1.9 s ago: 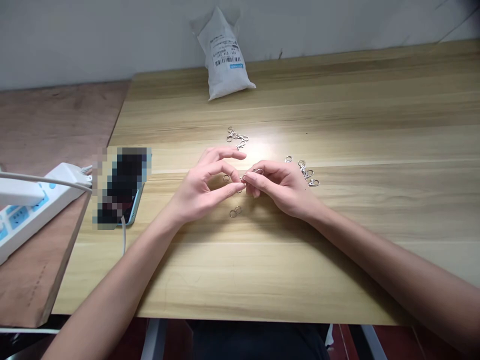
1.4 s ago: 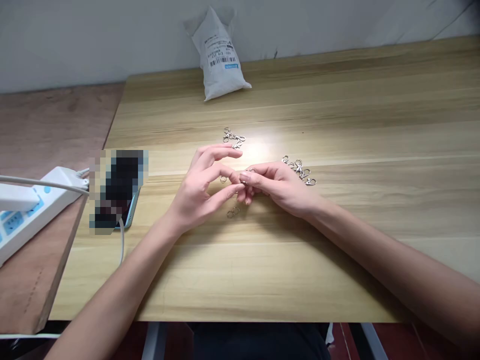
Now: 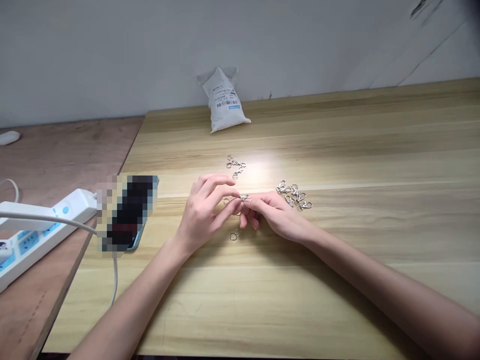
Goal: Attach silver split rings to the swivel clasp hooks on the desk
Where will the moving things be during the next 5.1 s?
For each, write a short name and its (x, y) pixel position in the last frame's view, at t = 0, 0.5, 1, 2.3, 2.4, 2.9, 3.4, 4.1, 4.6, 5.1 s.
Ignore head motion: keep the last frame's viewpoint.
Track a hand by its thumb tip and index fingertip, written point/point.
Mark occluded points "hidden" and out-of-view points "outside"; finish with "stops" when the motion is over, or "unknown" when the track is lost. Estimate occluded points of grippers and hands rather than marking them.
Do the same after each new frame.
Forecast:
silver swivel clasp hook: (245, 198) (247, 193) (244, 196) (245, 197) (245, 197) (244, 201) (245, 199) (263, 192) stops
silver swivel clasp hook: (238, 172) (238, 172) (238, 172) (238, 172) (238, 172) (238, 172) (238, 172) (238, 172) (251, 187) (250, 192)
silver split ring: (235, 176) (235, 176) (235, 176) (235, 176) (235, 176) (235, 176) (234, 175) (234, 173) (250, 187) (248, 191)
left hand: (236, 199)/(239, 196) (240, 198)/(239, 195) (236, 198)/(241, 196) (235, 198)/(244, 195) (235, 198)/(244, 200) (235, 200)/(243, 197) (230, 197)/(235, 198) (229, 185)/(234, 174) (247, 186)/(246, 186) (242, 193)/(247, 192)
right hand: (243, 199)/(243, 225) (249, 199)/(256, 217) (249, 201)/(258, 217) (248, 200)/(243, 199) (248, 201)/(245, 202) (246, 202)/(245, 202) (247, 205)/(243, 205) (274, 199)/(269, 201) (293, 204)/(283, 194) (259, 195)/(257, 203)

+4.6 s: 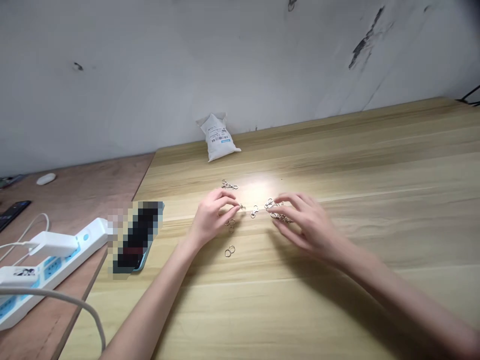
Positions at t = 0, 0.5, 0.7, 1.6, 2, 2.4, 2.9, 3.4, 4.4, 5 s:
silver swivel clasp hook: (241, 207) (239, 212) (241, 213) (250, 213) (247, 212) (244, 215) (249, 213) (247, 215) hidden hidden
silver split ring: (239, 207) (238, 211) (239, 214) (249, 216) (246, 215) (240, 215) (244, 217) (242, 217) hidden (240, 221)
left hand: (238, 206)/(238, 207) (233, 213)/(237, 212) (235, 216)/(239, 216) (244, 220)/(251, 217) (242, 219)/(248, 218) (234, 215)/(238, 215) (237, 219)/(244, 218) (236, 219)/(242, 218) (233, 222)/(237, 225) (223, 198)/(226, 188)
right hand: (277, 220)/(268, 212) (247, 214)/(246, 221) (250, 211)/(249, 216) (253, 211)/(250, 211) (251, 212)/(249, 212) (251, 221)/(244, 221) (248, 222)/(247, 224) (250, 222)/(244, 215) (245, 233)/(240, 237) (252, 217)/(247, 212)

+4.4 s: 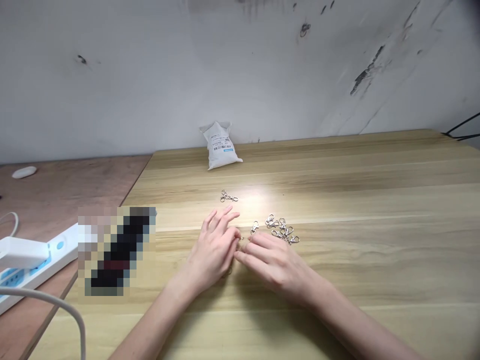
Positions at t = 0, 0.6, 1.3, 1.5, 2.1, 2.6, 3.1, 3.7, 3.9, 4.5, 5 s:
silver swivel clasp hook: (223, 194) (223, 194) (224, 198) (226, 198) (230, 204) (242, 229) (245, 229) (243, 230) stops
silver split ring: (223, 199) hidden hidden hidden hidden (240, 230) hidden hidden hidden (239, 232) (239, 233)
left hand: (232, 239)/(237, 242) (223, 210)/(226, 199) (223, 198)/(224, 197) (223, 198)/(224, 198) (229, 204)/(230, 203) (241, 230)/(241, 229) (242, 233)/(245, 232) (242, 234)/(244, 237) (241, 234)/(244, 238) (236, 235)/(239, 237) (236, 233)/(240, 234)
right hand: (247, 254)/(240, 257) (252, 233)/(247, 228) (229, 270)/(228, 265) (222, 275)/(215, 245) (233, 258)/(224, 241) (246, 231)/(238, 230) (250, 229)/(247, 237) (249, 231)/(244, 233) (249, 231)/(244, 233) (248, 233)/(246, 237) (246, 236)/(243, 239)

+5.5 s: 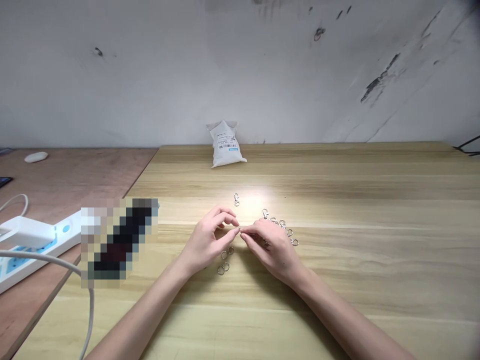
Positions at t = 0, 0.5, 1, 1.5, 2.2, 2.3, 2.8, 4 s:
right hand: (245, 235)/(241, 236) (245, 235)/(242, 238) (246, 234)/(239, 237) (256, 237)/(250, 240) (247, 237)/(241, 234) (246, 236)/(239, 234) (246, 238)/(240, 234) (250, 228)/(248, 230)

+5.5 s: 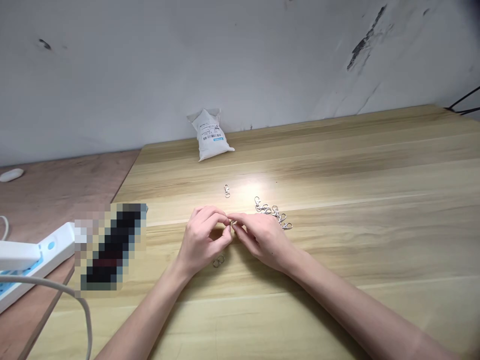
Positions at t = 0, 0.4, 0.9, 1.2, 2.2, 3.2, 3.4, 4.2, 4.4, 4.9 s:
left hand: (226, 225)/(229, 228) (226, 225)/(229, 228) (226, 227)/(229, 229) (228, 228)/(230, 231) (231, 229)/(230, 232) (232, 229)/(235, 231) (230, 228)/(233, 230) (232, 229)/(233, 232) (233, 230)/(234, 233) (233, 232)/(234, 236)
right hand: (237, 227)/(225, 220) (237, 224)/(229, 225) (237, 224)/(231, 224) (238, 224)/(232, 225) (239, 227)/(234, 227) (238, 229)/(240, 233) (238, 229)/(240, 232) (238, 228)/(248, 241) stops

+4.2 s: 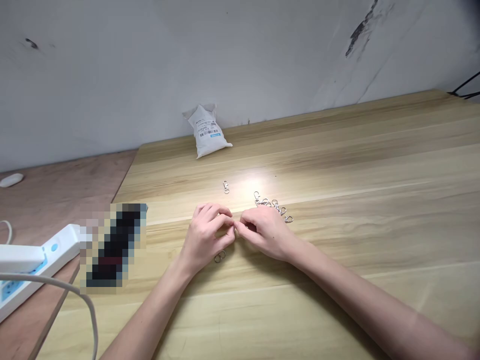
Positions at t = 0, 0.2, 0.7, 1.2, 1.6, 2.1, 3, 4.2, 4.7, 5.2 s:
left hand: (231, 225)/(232, 228) (233, 226)/(233, 229) (233, 228)/(234, 232) (235, 233)/(235, 237) (233, 231)/(234, 235) (233, 231)/(234, 235) (229, 222)/(230, 225) (231, 221)/(233, 224) (229, 219)/(231, 223) (224, 219)/(226, 222)
right hand: (237, 224)/(248, 236) (238, 223)/(250, 237) (237, 224)/(250, 237) (239, 228)/(249, 239) (238, 226)/(250, 238) (237, 226)/(251, 238) (235, 227)/(240, 231) (239, 225)/(240, 229) (239, 221)/(240, 226) (241, 217)/(241, 222)

